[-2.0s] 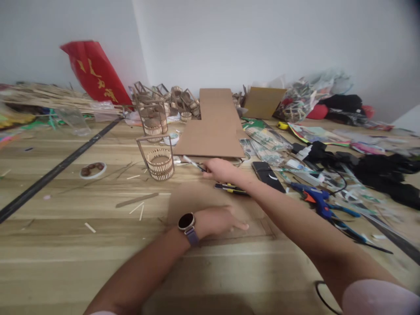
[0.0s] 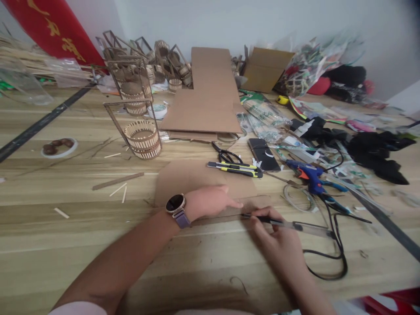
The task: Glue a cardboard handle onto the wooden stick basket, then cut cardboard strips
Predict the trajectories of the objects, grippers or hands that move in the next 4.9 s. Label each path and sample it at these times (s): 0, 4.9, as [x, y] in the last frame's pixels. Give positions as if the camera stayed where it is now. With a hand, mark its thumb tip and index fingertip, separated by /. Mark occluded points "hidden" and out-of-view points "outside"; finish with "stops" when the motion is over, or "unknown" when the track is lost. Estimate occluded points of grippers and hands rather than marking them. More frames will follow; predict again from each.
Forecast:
black and clear pen: [287, 225] [320, 243]
long narrow cardboard strip: [220, 212] [226, 205]
right hand: [253, 217]/[252, 219] [289, 214]/[281, 206]

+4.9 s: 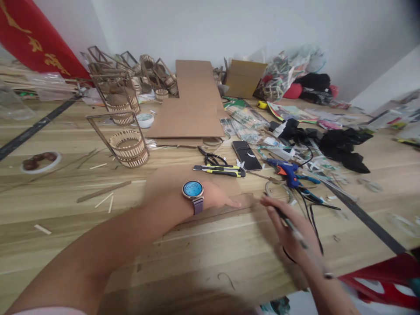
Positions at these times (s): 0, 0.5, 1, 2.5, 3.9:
black and clear pen: [295, 233] [268, 230] [241, 233] [222, 225] [245, 227]
long narrow cardboard strip: [213, 207] [205, 211] stops
right hand: [269, 209]/[263, 202] [252, 210]/[242, 202] [208, 225]/[204, 226] [193, 223]/[194, 227] [223, 213]/[217, 202]

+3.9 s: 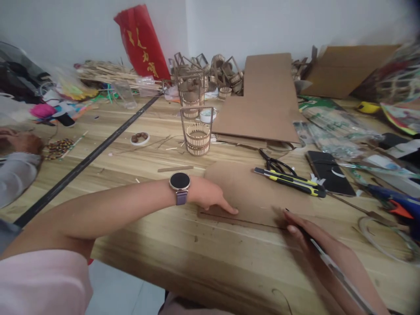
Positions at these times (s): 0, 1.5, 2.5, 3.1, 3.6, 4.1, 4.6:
black and clear pen: [326, 258] [243, 232] [280, 243] [273, 242] stops
right hand: [292, 228]/[282, 213] [222, 221]/[219, 221] [263, 222]/[256, 217] [258, 221]/[251, 218] stops

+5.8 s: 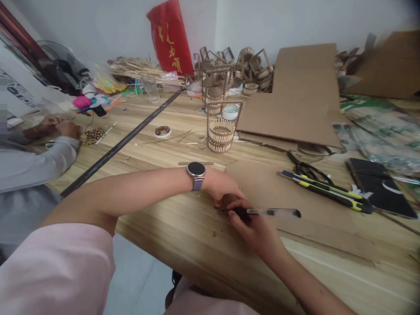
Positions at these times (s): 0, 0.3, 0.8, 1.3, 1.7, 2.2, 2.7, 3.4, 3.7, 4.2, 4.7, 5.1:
black and clear pen: [261, 212] [256, 216] [251, 223] [249, 222] [271, 223] [367, 274] [372, 282] [321, 252] [305, 248] [416, 289] [405, 290] [384, 273]
long narrow cardboard strip: [285, 224] [285, 224] [285, 224] [285, 224] [285, 224] [285, 224] [287, 223] [285, 224] [285, 224] [285, 224] [294, 226] [294, 213]
left hand: [218, 204]/[240, 209] [218, 204]/[241, 208] [217, 204]/[243, 209] [218, 204]/[243, 208] [217, 204]/[240, 209] [217, 203]/[244, 209] [264, 223]/[274, 226] [265, 217]/[292, 230] [265, 215]/[298, 232] [263, 219]/[302, 236] [264, 219]/[302, 230] [236, 205]/[251, 200]
right hand: [233, 211]/[227, 211] [228, 213]/[225, 211] [227, 212]/[222, 215] [227, 213]/[222, 216] [239, 215]/[236, 216] [302, 231]/[291, 221] [317, 234]/[301, 225] [277, 233]/[270, 229] [270, 230]/[263, 226] [341, 254]/[329, 251] [382, 260]/[357, 249] [356, 239]/[338, 233]

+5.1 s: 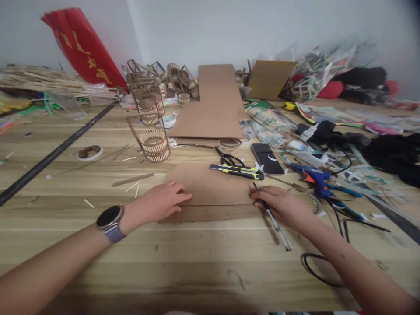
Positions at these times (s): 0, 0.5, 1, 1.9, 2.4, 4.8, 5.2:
black and clear pen: [272, 217] [252, 205] [219, 174] stops
yellow and black utility knife: [238, 171] [238, 171] [229, 169] [253, 212] [250, 217] stops
long narrow cardboard strip: [215, 198] [215, 191] [207, 188] stops
left hand: [178, 208]/[191, 198] [183, 199]/[191, 195] [189, 217]/[194, 210] [200, 216]/[205, 210] [200, 216]/[204, 212] [142, 233]/[159, 244] [196, 175]/[196, 168]
right hand: [257, 200]/[250, 201] [257, 191]/[254, 187] [230, 172]/[230, 167] [244, 191]/[238, 186] [241, 198]/[233, 190] [238, 203]/[232, 197] [230, 206]/[235, 214]

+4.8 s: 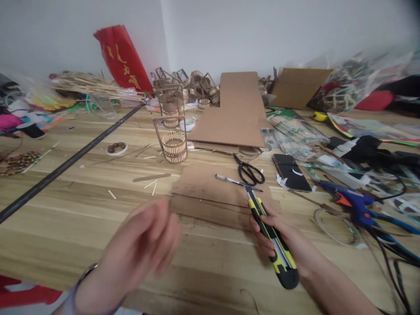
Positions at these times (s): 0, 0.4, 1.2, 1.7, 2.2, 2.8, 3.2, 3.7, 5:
yellow and black utility knife: [272, 238] [273, 237] [239, 222] [238, 222] [234, 220] [235, 222] [239, 224] [245, 226] [268, 233]
left hand: [159, 232]/[172, 245] [212, 180]/[212, 173] [224, 191]/[217, 177] stops
right hand: [258, 217]/[250, 209] [249, 218]/[253, 228] [234, 221]/[235, 221] [235, 222]/[235, 221] [247, 219]/[234, 220] [246, 218]/[235, 223] [251, 220]/[241, 225] [258, 223]/[245, 225] [283, 226]/[262, 225]

